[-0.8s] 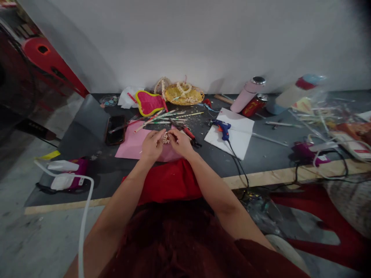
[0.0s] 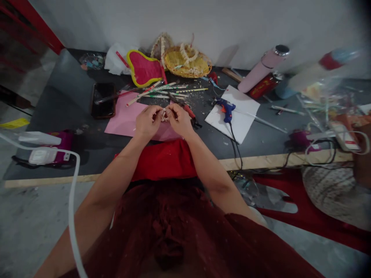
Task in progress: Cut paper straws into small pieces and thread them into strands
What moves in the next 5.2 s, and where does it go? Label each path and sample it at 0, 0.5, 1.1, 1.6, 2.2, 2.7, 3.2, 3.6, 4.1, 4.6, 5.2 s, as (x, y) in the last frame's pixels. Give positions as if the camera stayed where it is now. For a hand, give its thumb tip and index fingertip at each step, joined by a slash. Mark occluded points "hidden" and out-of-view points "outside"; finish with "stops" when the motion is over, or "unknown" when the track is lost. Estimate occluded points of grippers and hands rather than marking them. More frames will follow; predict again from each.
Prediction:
red-handled cutting shears: (186, 109) (186, 109) (186, 109) (186, 109) (186, 109) (186, 109) (186, 109) (186, 109) (186, 109) (182, 105) (190, 92)
left hand: (163, 110)/(164, 111) (162, 111)/(163, 111) (163, 112)/(164, 111) (163, 111)/(165, 110) (163, 113)/(165, 113) (163, 112)/(164, 113) (161, 111)/(163, 111) (162, 111)/(164, 111) (162, 112)/(163, 111) (152, 103)/(151, 105) (155, 106)/(154, 108)
right hand: (167, 109)/(166, 112) (167, 112)/(165, 112) (168, 110)/(166, 111) (168, 108)/(166, 110) (168, 111)/(166, 113) (168, 109)/(165, 111) (170, 108)/(168, 106) (166, 111)/(164, 110) (166, 112)/(164, 112) (182, 115)/(184, 111) (182, 100)/(184, 99)

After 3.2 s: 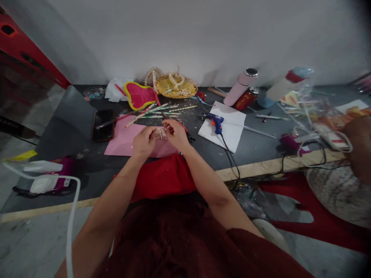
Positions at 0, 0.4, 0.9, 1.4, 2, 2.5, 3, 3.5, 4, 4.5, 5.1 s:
red-handled cutting shears: (180, 124) (180, 124) (180, 124) (175, 123) (180, 113) (158, 123) (157, 125) stops
thin pale paper straw: hidden hidden hidden (142, 125) (141, 130) (131, 132) (134, 134) stops
left hand: (156, 131)/(158, 131) (156, 131)/(159, 130) (157, 132)/(158, 131) (147, 126)/(147, 127) (150, 127)/(150, 130) (138, 121)/(134, 120) (137, 120)/(131, 123) (138, 121)/(131, 125) (139, 120)/(135, 123) stops
right hand: (164, 128)/(162, 126) (161, 130)/(159, 130) (161, 131)/(159, 132) (176, 132)/(178, 128) (173, 120)/(176, 119) (165, 138)/(157, 128) (165, 136)/(158, 128) (164, 135)/(157, 127) (164, 134)/(161, 117) (165, 136)/(158, 118) (163, 131)/(158, 119)

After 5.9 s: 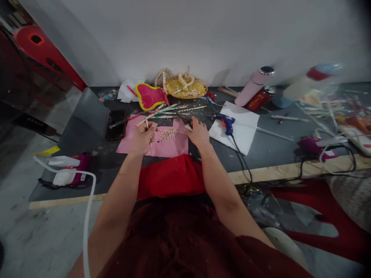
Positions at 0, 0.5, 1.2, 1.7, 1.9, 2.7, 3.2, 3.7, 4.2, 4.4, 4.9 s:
thin pale paper straw: (149, 136) (157, 141) (162, 133) (162, 133) (162, 133) (159, 136) stops
left hand: (157, 123)/(155, 128) (168, 129)/(164, 135) (167, 132)/(167, 130) (166, 131)/(167, 131) (167, 132)/(167, 131) (168, 134)/(167, 131) (168, 132)/(162, 133) (167, 132)/(164, 133) stops
right hand: (187, 129)/(192, 117) (167, 132)/(164, 130) (169, 129)/(169, 131) (168, 130)/(168, 131) (169, 130)/(169, 132) (170, 129)/(171, 134) (170, 128)/(170, 133) (168, 131)/(168, 132) stops

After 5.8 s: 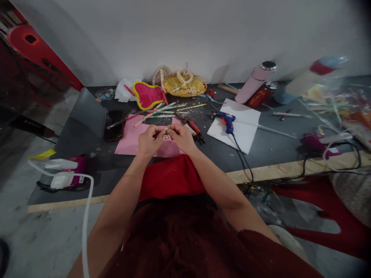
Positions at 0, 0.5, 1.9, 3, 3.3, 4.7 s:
right hand: (166, 130)/(165, 130) (167, 130)/(165, 131) (177, 131)/(173, 130) (173, 130)/(170, 130) (173, 131)/(169, 131) (185, 127)/(189, 125)

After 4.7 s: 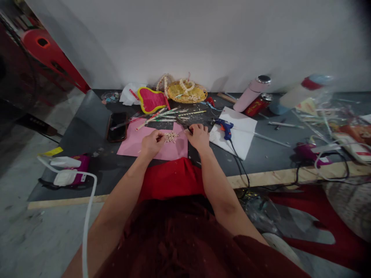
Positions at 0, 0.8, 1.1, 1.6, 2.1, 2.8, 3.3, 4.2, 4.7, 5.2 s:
red-handled cutting shears: (188, 129) (190, 118) (175, 125) (170, 130) stops
thin pale paper straw: (163, 136) (158, 130) (154, 125) (152, 126) (154, 130) (154, 130) stops
left hand: (165, 137)/(164, 137) (160, 131)/(159, 132) (154, 125)/(154, 127) (155, 126)/(155, 128) (158, 129)/(158, 130) stops
right hand: (187, 131)/(190, 130) (184, 130)/(183, 123) (178, 139)/(171, 127) (177, 143)/(169, 133) (179, 142)/(172, 132) (180, 142)/(173, 126) stops

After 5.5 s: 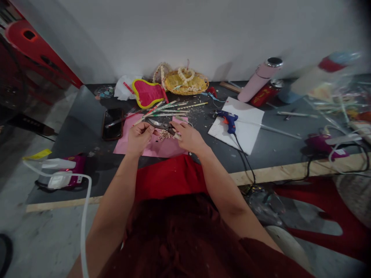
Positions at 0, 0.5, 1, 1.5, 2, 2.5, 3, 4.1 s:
red-handled cutting shears: (168, 128) (168, 128) (169, 128) (169, 127) (168, 128) (169, 130) (182, 126) (193, 126)
thin pale paper straw: (149, 130) (149, 130) (149, 130) (149, 130) (148, 129) (147, 129) (132, 117) (165, 134)
left hand: (155, 126)/(154, 130) (155, 127)/(156, 129) (156, 127)/(154, 130) (155, 126)/(155, 127) (156, 126)/(154, 130) (155, 125)/(154, 130) (138, 117)/(139, 124) (166, 136)/(168, 135)
right hand: (179, 138)/(170, 123) (179, 140)/(170, 123) (179, 138)/(170, 123) (180, 139)/(170, 120) (179, 139)/(169, 122) (175, 137)/(169, 122) (180, 132)/(178, 117) (169, 132)/(169, 136)

